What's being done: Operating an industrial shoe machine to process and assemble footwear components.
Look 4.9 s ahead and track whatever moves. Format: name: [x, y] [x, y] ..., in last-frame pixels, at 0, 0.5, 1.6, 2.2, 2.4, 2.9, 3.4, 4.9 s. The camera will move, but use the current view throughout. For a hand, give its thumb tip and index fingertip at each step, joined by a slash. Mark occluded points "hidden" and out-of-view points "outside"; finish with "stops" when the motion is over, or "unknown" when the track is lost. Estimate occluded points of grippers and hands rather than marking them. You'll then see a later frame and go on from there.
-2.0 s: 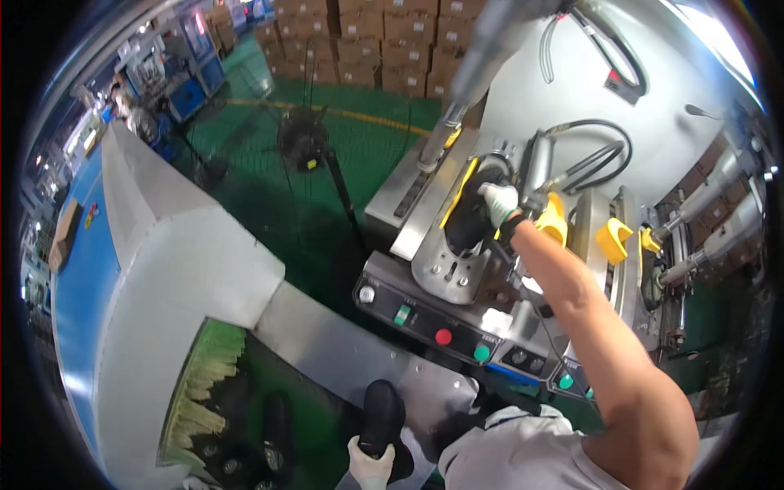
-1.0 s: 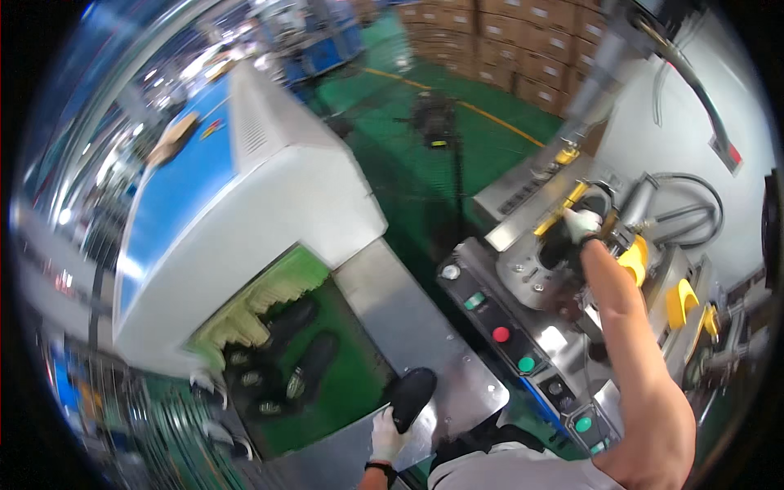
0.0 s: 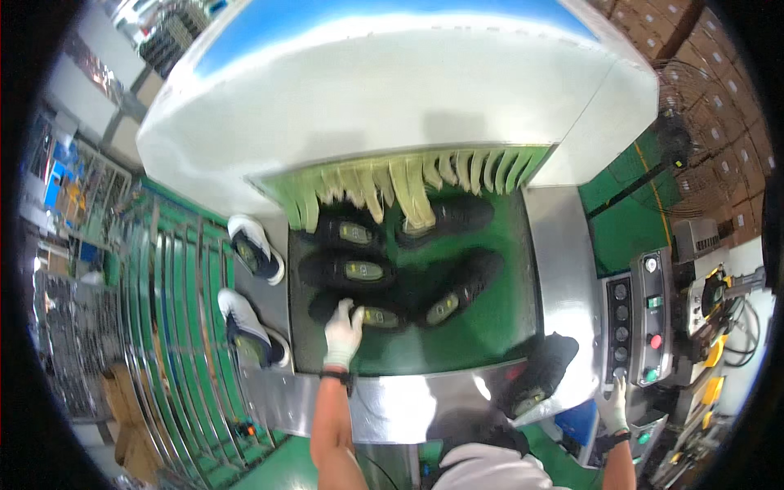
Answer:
black sneaker with red sole accent: [359, 312] [411, 364] outside outside outside hidden [683, 434] [697, 439]
black sneaker with red sole accent: hidden hidden [684, 428] [682, 430] [697, 449] [659, 451] [600, 402] [577, 379]
left hand: [361, 311]/[348, 302] [410, 364]/[406, 354] [684, 424]/[694, 406] [689, 422]/[690, 421] [706, 432]/[707, 431] [654, 435]/[657, 436] [591, 388]/[593, 384] [513, 377]/[516, 365]
right hand: [596, 396]/[617, 376] [518, 421]/[551, 377] outside outside outside [674, 479]/[674, 473] [687, 420]/[685, 423] [596, 420]/[613, 407]

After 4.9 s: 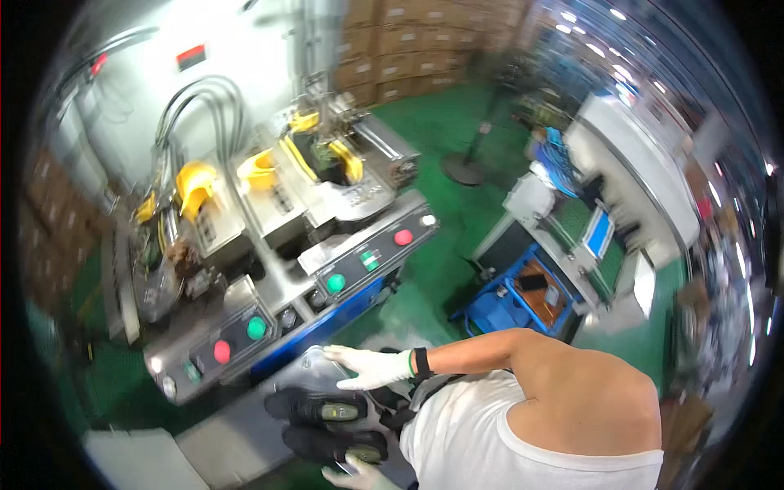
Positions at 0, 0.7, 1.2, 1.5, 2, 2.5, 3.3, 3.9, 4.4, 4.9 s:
black sneaker with red sole accent: [333, 445] [333, 445] [333, 445] [333, 445] [333, 445] [333, 445] [329, 435] [434, 354] [583, 215] [596, 200]
black sneaker with red sole accent: [316, 407] [316, 407] [316, 407] [316, 407] [316, 407] [314, 411] [310, 391] [490, 318] [626, 264] [625, 264]
blue and black sneaker: [555, 162] [545, 167] [425, 398] outside outside outside stops
left hand: [347, 463]/[336, 463] [410, 339]/[386, 322] [430, 392]/[389, 397] outside outside outside [352, 433]/[328, 450] [438, 395]/[413, 375] [573, 232]/[560, 211] [605, 219]/[598, 199]
right hand: [341, 387]/[321, 354] [543, 174]/[546, 171] [447, 378]/[412, 366] [404, 430]/[380, 424] [364, 402]/[349, 395] [353, 410]/[332, 384] [329, 401]/[311, 359] [515, 333]/[510, 330] [623, 274]/[628, 272] [628, 259]/[630, 253]

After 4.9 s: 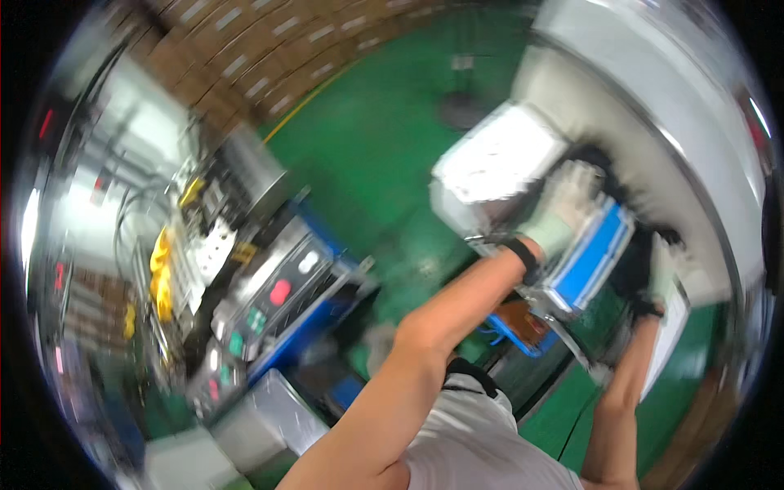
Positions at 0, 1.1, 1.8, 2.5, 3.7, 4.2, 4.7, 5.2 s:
black sneaker with red sole accent: [155, 361] [155, 361] [155, 361] [163, 335] [265, 454] [313, 450] [307, 456] [301, 462]
black sneaker with red sole accent: hidden [326, 489] [246, 479] [203, 321] [161, 339] [176, 314] [150, 348] [150, 348]
left hand: [596, 208]/[585, 169] [341, 485]/outside outside/[240, 487] [160, 336]/[149, 338] [273, 461]/[266, 471] [329, 452]/[322, 464] [315, 447]/[308, 459] outside
right hand: [651, 246]/[655, 235] [354, 355]/[356, 340] [239, 440]/[254, 450] [218, 335]/[217, 318] [145, 331]/[151, 324] [160, 315]/[164, 304] [146, 354]/[137, 339] [234, 354]/[209, 352]

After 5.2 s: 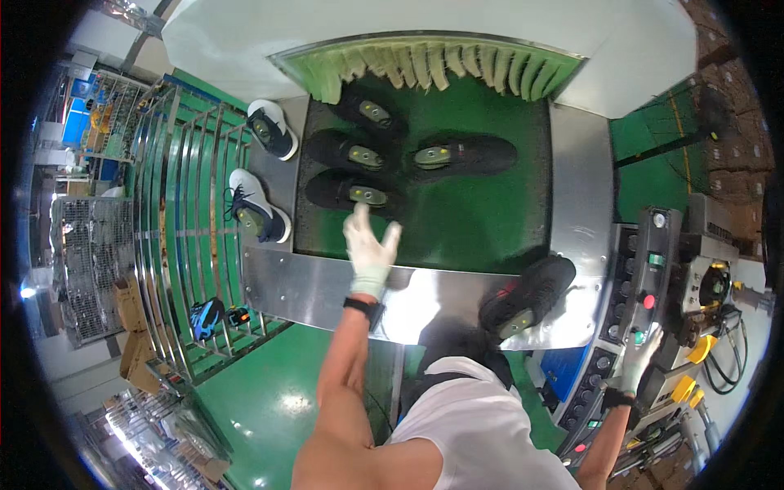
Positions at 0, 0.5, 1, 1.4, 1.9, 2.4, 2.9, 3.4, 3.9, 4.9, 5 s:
black sneaker with red sole accent: [529, 298] [529, 298] [529, 298] [529, 298] [529, 298] [529, 298] [529, 298] [529, 298] [529, 298] [524, 274] [517, 266]
black sneaker with red sole accent: [658, 430] [658, 430] [658, 430] [658, 430] [656, 413] [656, 416] [626, 426] [564, 318] [565, 303] stops
black sneaker with red sole accent: [353, 192] [351, 200] [533, 270] [594, 443] [559, 484] [568, 476] [645, 437] [647, 412] [646, 416] [655, 427] [656, 428]
left hand: [402, 229]/[366, 207] [346, 194]/[339, 189] [536, 319]/[542, 310] [643, 436]/[659, 437] [642, 415]/[664, 396] [660, 411]/[665, 399] [621, 402]/[628, 377] [535, 308]/[538, 274] [526, 315]/[532, 284] [506, 302]/[501, 265] [504, 286]/[495, 253]
right hand: [634, 338]/[659, 327] [580, 356]/[600, 340] [509, 325]/[546, 302] [581, 464]/[594, 444] outside/[544, 485] outside/[553, 489] [654, 443]/[653, 436] [657, 413]/[657, 414] [658, 409]/[651, 415] [545, 311]/[559, 319] [550, 317]/[558, 318]

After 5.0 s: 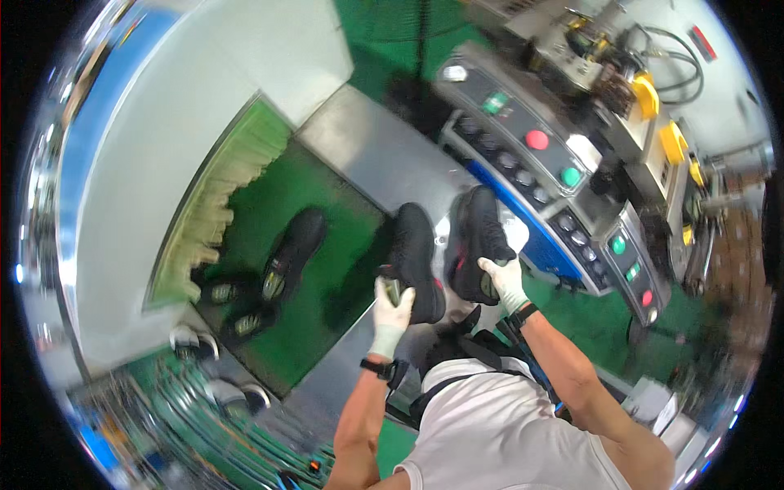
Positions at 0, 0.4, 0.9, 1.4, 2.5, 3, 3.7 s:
black sneaker with red sole accent: [413, 261] [552, 288] [630, 420] [642, 454] hidden hidden hidden
black sneaker with red sole accent: [479, 243] [595, 326] [613, 488] outside hidden hidden hidden
black sneaker with red sole accent: [292, 255] [292, 255] hidden hidden [307, 248] [326, 258] [576, 219]
left hand: [414, 290]/[386, 274] [489, 303]/[483, 269] [629, 402]/[636, 383] [641, 451]/[654, 446] [307, 254]/[280, 232] [342, 280]/[312, 272] [557, 158]/[573, 129]
right hand: [484, 261]/[496, 250] [569, 344]/[564, 348] [592, 484]/[595, 481] outside [559, 332]/[566, 325] [541, 300]/[548, 288] [631, 225]/[586, 211]

